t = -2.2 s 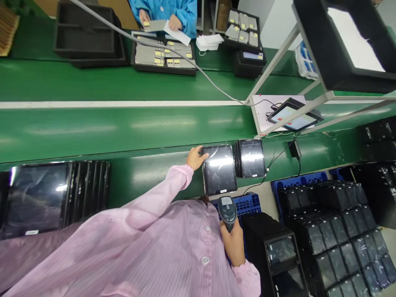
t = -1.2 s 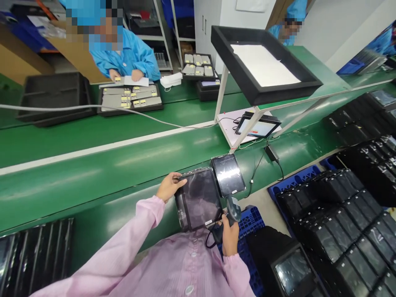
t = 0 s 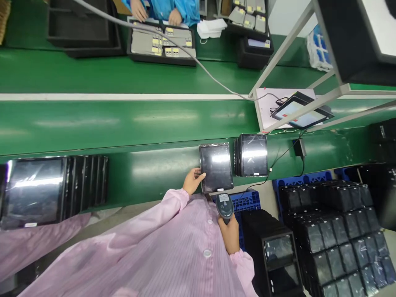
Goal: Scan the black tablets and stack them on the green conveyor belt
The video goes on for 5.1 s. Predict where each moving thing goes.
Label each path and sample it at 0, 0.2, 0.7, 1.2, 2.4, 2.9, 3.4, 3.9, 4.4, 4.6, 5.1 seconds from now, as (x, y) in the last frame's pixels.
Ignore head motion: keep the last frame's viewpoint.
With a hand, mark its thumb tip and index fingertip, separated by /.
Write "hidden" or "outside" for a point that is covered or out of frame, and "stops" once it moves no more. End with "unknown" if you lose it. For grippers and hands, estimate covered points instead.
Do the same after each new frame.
handheld barcode scanner: (225, 206) (224, 208) (225, 207) (226, 208) (263, 211) (223, 202) (220, 202) (222, 204) (240, 212) (253, 215) (241, 208)
black tablet: (217, 167) (217, 168) (217, 166) (216, 167) (253, 156) (256, 155) (256, 155) (256, 155) (256, 155) (256, 155) hidden
black tablet: hidden hidden hidden hidden (216, 161) (217, 166) (216, 166) (216, 166) (219, 167) (243, 158) (257, 154)
left hand: (205, 173)/(202, 170) (207, 173)/(201, 170) (207, 173)/(201, 170) (209, 173)/(200, 169) (253, 159)/(244, 156) (204, 163)/(201, 158) (207, 170)/(202, 169) (208, 170)/(201, 169) (210, 168)/(208, 163) (234, 162)/(230, 156) (233, 156)/(229, 152)
right hand: (220, 216)/(221, 211) (219, 217)/(221, 211) (221, 218)/(221, 213) (222, 219)/(222, 213) (256, 216)/(253, 222) (221, 212)/(221, 206) (217, 213)/(218, 208) (218, 215)/(219, 209) (235, 220)/(234, 217) (245, 222)/(244, 228) (237, 216)/(237, 211)

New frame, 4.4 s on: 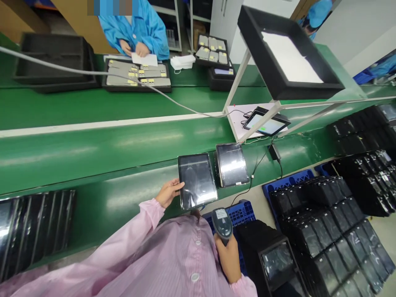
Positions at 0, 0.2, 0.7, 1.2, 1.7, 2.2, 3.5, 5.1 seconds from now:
handheld barcode scanner: (222, 224) (235, 224) (224, 219) (204, 216) (208, 219) (213, 221) (204, 214) (209, 219)
black tablet: (197, 181) (219, 168) (234, 163) (234, 163) (234, 163) (234, 163) hidden hidden
black tablet: hidden (200, 184) (200, 184) (194, 181) (194, 182) (196, 181) (236, 160) hidden
left hand: (188, 183)/(187, 179) (208, 173)/(207, 168) (211, 168)/(208, 164) (189, 189)/(184, 189) (191, 186)/(184, 188) (189, 185)/(186, 183) unknown
right hand: (217, 233)/(217, 231) (227, 234)/(227, 241) (220, 229)/(220, 223) (202, 227)/(204, 222) (204, 229)/(206, 225) (211, 231)/(211, 225) (201, 224)/(203, 219) (205, 230)/(206, 224)

